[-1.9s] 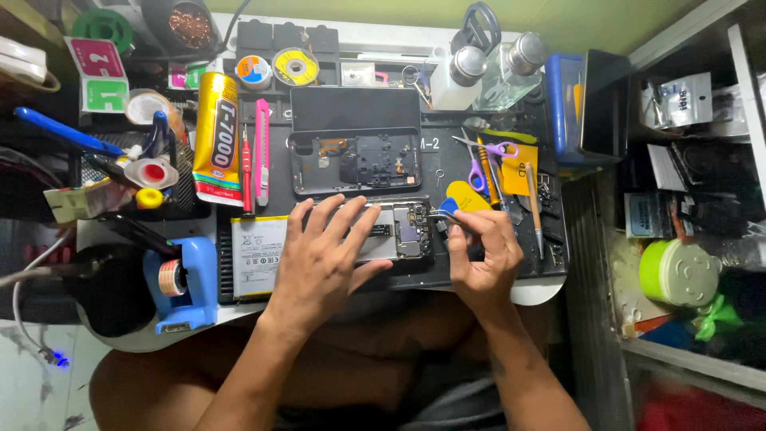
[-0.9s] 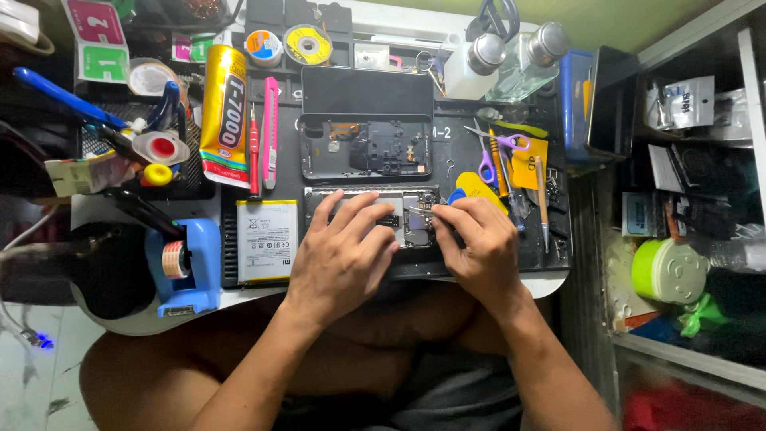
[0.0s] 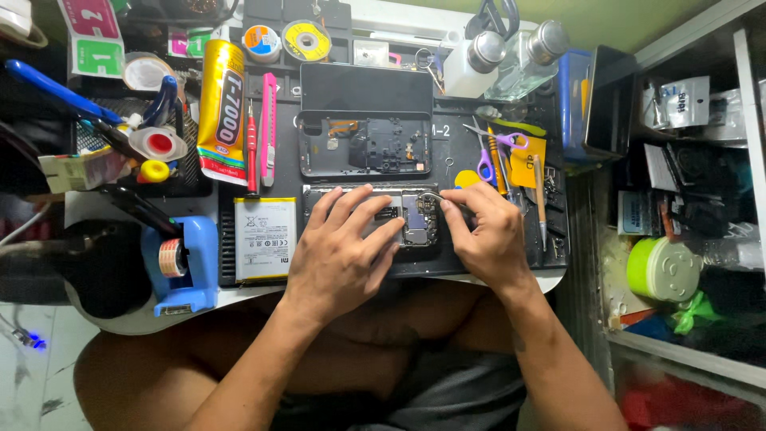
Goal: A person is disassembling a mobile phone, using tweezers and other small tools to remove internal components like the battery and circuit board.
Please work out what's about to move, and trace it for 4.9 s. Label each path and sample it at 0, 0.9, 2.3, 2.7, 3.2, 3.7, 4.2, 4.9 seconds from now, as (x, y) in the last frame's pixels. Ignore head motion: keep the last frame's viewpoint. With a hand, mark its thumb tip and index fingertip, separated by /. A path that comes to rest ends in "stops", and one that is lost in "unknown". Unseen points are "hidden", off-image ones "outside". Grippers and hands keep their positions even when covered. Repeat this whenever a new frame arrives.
curved metal tweezers: (443, 198) (448, 209) (471, 207) (502, 200) (477, 236) (472, 222) (469, 282) (482, 241)
phone circuit board: (419, 218) (419, 218) (422, 214) (400, 178) (420, 223) (420, 219) (429, 248) (423, 205)
left hand: (396, 247)/(401, 223) (395, 251)/(403, 226) (418, 253)/(413, 191) (416, 220)/(388, 148) (390, 214)/(406, 246) (403, 238)/(414, 227) (406, 254)/(423, 231) (401, 203)/(424, 169)
right hand: (446, 202)/(438, 197) (443, 211)/(438, 208) (470, 210)/(467, 206) (496, 208)/(497, 200) (440, 231)/(437, 190) (428, 229)/(427, 211) (461, 244)/(444, 250) (435, 245)/(439, 212)

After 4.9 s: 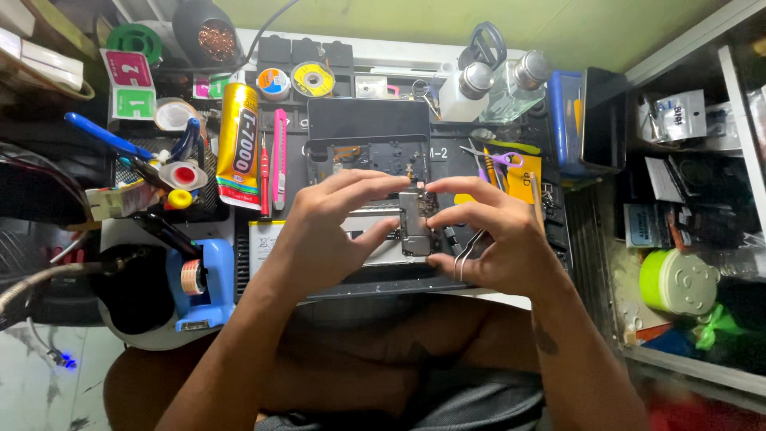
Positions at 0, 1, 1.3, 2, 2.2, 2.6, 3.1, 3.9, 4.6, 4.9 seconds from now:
curved metal tweezers: (468, 250) (404, 266) (403, 264) (451, 222) (459, 218) (476, 221) (478, 222) (489, 213) stops
phone circuit board: (418, 220) (377, 239) (377, 236) (373, 236) (374, 235) (382, 237) (381, 236) (379, 236) (381, 238) (385, 232)
left hand: (392, 217)/(410, 185) (318, 258)/(310, 257) (343, 245)/(318, 239) (374, 268)/(357, 204) (371, 267)/(356, 207) (378, 270)/(364, 211) (382, 270)/(364, 207) (378, 265)/(364, 211) (385, 262)/(369, 207) (385, 260)/(369, 207)
right hand: (426, 255)/(426, 224) (390, 267)/(379, 243) (390, 265)/(378, 241) (446, 231)/(439, 214) (464, 224)/(452, 210) (475, 223)/(470, 204) (477, 227)/(477, 208) (491, 214)/(497, 199) unknown

